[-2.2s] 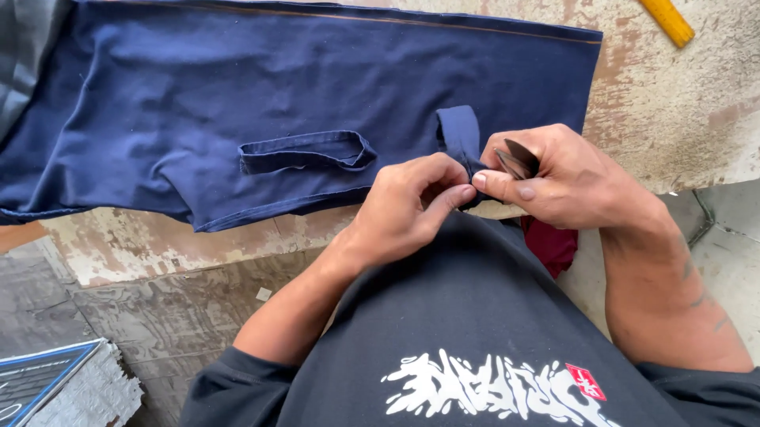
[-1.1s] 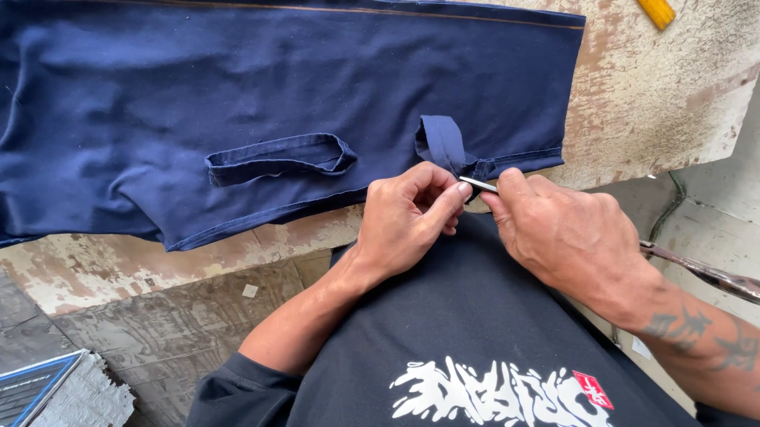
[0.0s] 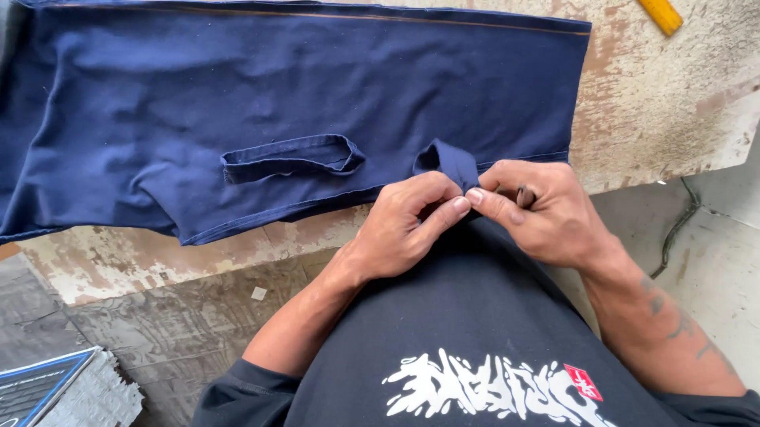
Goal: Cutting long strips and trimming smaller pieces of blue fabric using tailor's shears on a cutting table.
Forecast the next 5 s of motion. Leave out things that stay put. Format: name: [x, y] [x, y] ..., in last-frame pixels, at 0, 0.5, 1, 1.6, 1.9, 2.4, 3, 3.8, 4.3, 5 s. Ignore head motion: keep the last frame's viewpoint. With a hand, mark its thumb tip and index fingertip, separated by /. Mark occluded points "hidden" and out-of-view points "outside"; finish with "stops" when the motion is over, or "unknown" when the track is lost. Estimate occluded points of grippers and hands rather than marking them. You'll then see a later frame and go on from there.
metal tailor's shears: [526, 199] [541, 194] [587, 244] [563, 237] [570, 219] [532, 175] [529, 173] [564, 209] [564, 206] [562, 180]
blue fabric hem loop: [451, 172] [452, 162] [454, 164] [450, 165] [444, 181] [446, 172] [442, 183] [435, 176] [433, 178] [430, 167]
left hand: [464, 197]/[459, 211] [457, 189]/[454, 198] [464, 192]/[461, 199] [453, 190]/[453, 196] [427, 158]/[440, 141] [457, 195]/[439, 127] [454, 187]/[448, 201] [446, 189]/[458, 182] [452, 177]/[445, 217] [428, 172]/[449, 171]
right hand: [473, 193]/[477, 202] [546, 183]/[518, 202] [491, 211]/[521, 217] [486, 197]/[507, 212] [489, 199]/[522, 202] [477, 186]/[483, 183] [504, 123]/[501, 108] [469, 200]/[499, 200] [463, 185]/[495, 190] [488, 154]/[525, 168]

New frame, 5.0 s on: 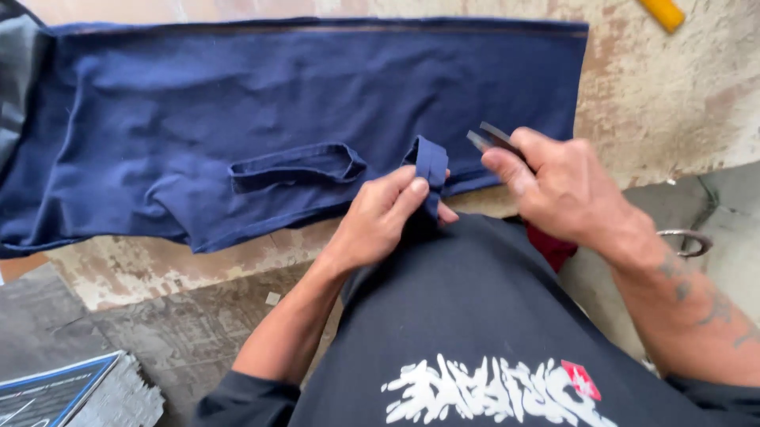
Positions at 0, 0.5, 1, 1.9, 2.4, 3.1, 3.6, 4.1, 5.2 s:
metal tailor's shears: [564, 184] [563, 210] [566, 206] [557, 203] [548, 189] [560, 196] [539, 185] [541, 204] [529, 186]
blue fabric hem loop: [429, 174] [437, 182] [428, 168] [424, 161] [423, 164] [427, 152] [414, 164] [408, 172] [419, 141]
left hand: [425, 179]/[448, 178] [442, 190]/[462, 186] [451, 199]/[438, 223] [440, 177]/[438, 198] [447, 192]/[441, 210] [443, 170]/[432, 189] [430, 196]/[417, 211] [425, 177]/[411, 198] [435, 171]/[425, 177]
right hand: [489, 159]/[526, 173] [466, 196]/[498, 199] [463, 186]/[497, 192] [458, 184]/[486, 186] [453, 171]/[484, 176] [452, 168]/[489, 173] [449, 158]/[475, 172] [437, 179]/[469, 185] [448, 171]/[474, 181]

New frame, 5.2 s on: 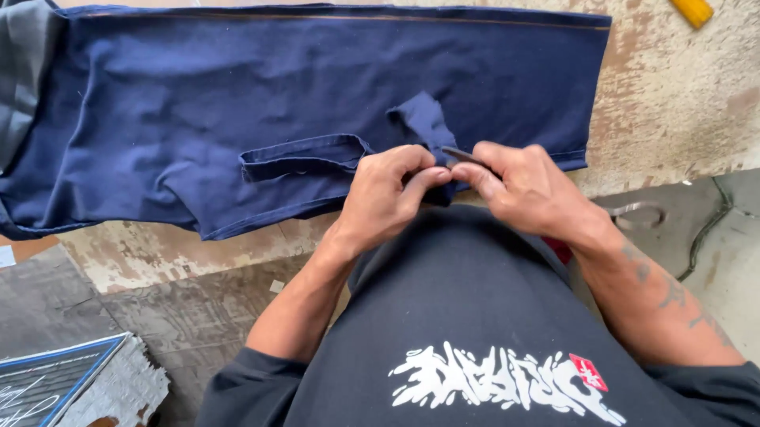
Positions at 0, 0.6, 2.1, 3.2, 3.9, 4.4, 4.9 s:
metal tailor's shears: [540, 187] [546, 192] [527, 164] [637, 162] [704, 167] [735, 182] [736, 210]
blue fabric hem loop: [430, 140] [423, 159] [451, 171] hidden hidden hidden hidden
blue fabric hem loop: [305, 158] [305, 158] [305, 158] [329, 180] [583, 160] [600, 168] [606, 166]
left hand: [446, 170]/[435, 177] [428, 189]/[420, 192] [433, 181]/[435, 186] [371, 185]/[358, 165] [572, 167]/[566, 161] [589, 182]/[587, 183] [596, 196]/[591, 210]
right hand: [458, 171]/[484, 181] [453, 168]/[481, 173] [478, 161]/[476, 153] [618, 115]/[607, 135] [626, 151]/[645, 168] [621, 189]/[649, 185] [619, 212]/[647, 208]

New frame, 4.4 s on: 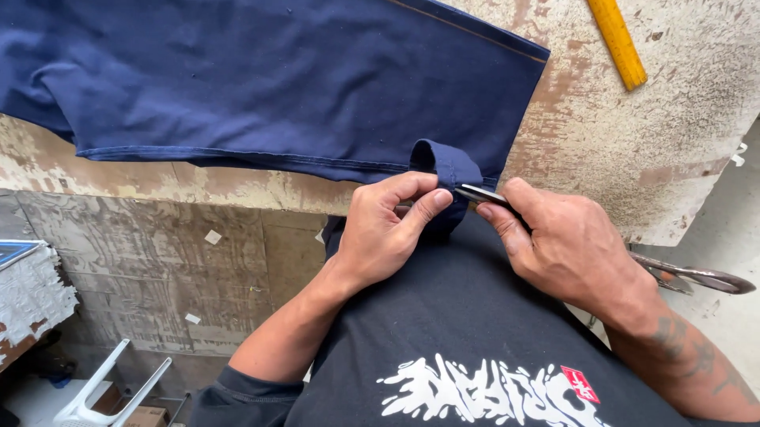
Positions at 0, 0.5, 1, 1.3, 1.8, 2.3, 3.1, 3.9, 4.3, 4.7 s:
metal tailor's shears: [582, 237] [576, 266] [587, 270] [585, 273] [563, 265] [538, 257] [566, 257] [572, 238] [588, 242] [589, 241]
blue fabric hem loop: [446, 180] [459, 182] [459, 195] [461, 198] [461, 197] [454, 187] [460, 187] [458, 186] [453, 194] [465, 202]
left hand: [446, 195]/[449, 197] [454, 213]/[448, 226] [449, 212]/[450, 236] [451, 218]/[443, 238] [454, 215]/[439, 240] [447, 213]/[429, 234] [459, 213]/[446, 234] [457, 206]/[439, 222] [432, 197]/[414, 223] [454, 203]/[451, 227]
right hand: [487, 215]/[514, 218] [480, 237]/[507, 241] [484, 245]/[519, 247] [483, 248]/[515, 252] [473, 234]/[498, 253] [467, 227]/[481, 257] [472, 220]/[499, 234] [471, 204]/[507, 214] [490, 207]/[530, 216] [475, 218]/[513, 222]

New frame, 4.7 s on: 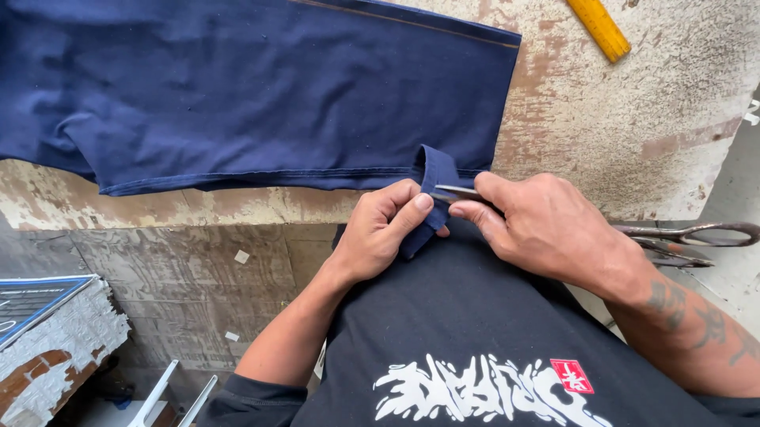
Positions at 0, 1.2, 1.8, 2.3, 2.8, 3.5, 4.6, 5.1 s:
metal tailor's shears: [576, 223] [566, 221] [559, 194] [562, 198] [546, 188] [540, 193] [550, 182] [574, 198]
blue fabric hem loop: [431, 197] [433, 191] [436, 179] [428, 154] [436, 156] [423, 160] [439, 160] [439, 163]
left hand: [429, 198]/[432, 223] [434, 215]/[435, 230] [452, 213]/[432, 238] [426, 183]/[419, 152] [450, 181]/[431, 205] [424, 189]/[412, 199] [431, 165]/[417, 190] [433, 163]/[425, 190]
right hand: [459, 211]/[499, 212] [458, 211]/[496, 216] [453, 188]/[483, 193] [457, 169]/[491, 179] [459, 170]/[485, 182] [449, 172]/[479, 177] [456, 158]/[486, 162] [454, 171]/[488, 174]

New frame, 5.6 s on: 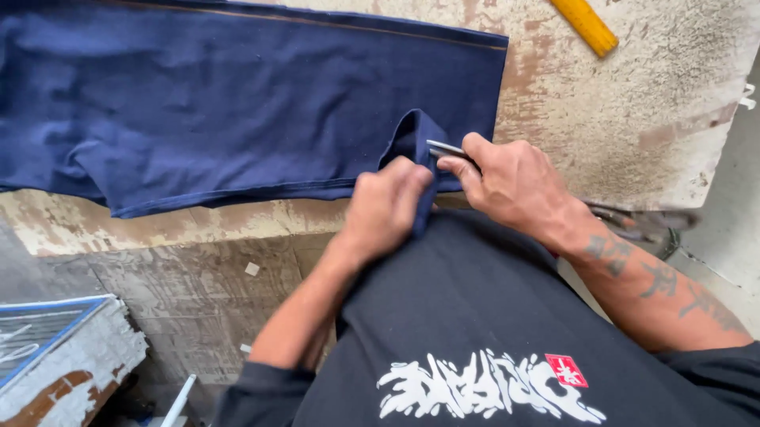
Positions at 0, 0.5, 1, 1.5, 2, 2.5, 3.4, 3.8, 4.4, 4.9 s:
metal tailor's shears: [552, 195] [552, 184] [494, 196] [529, 184] [537, 186] [525, 193] [552, 173] [539, 172] [544, 165] [540, 173]
blue fabric hem loop: [418, 164] [413, 172] [408, 172] [412, 175] [425, 172] [421, 159] [428, 155] [431, 150] [419, 135] [429, 139]
left hand: [429, 171]/[421, 190] [430, 179]/[412, 202] [438, 184]/[415, 209] [438, 196]/[417, 215] [417, 180]/[409, 193] [427, 184]/[404, 205] [431, 170]/[421, 177] [422, 150]/[417, 174] [431, 168]/[427, 180] [421, 177]/[412, 180]
right hand: [447, 161]/[482, 170] [449, 160]/[478, 166] [447, 177]/[468, 203] [446, 172]/[472, 182] [440, 165]/[471, 169] [450, 172]/[469, 188] [447, 154]/[477, 157] [445, 153]/[467, 164] [444, 132]/[468, 159] [439, 147]/[467, 152]

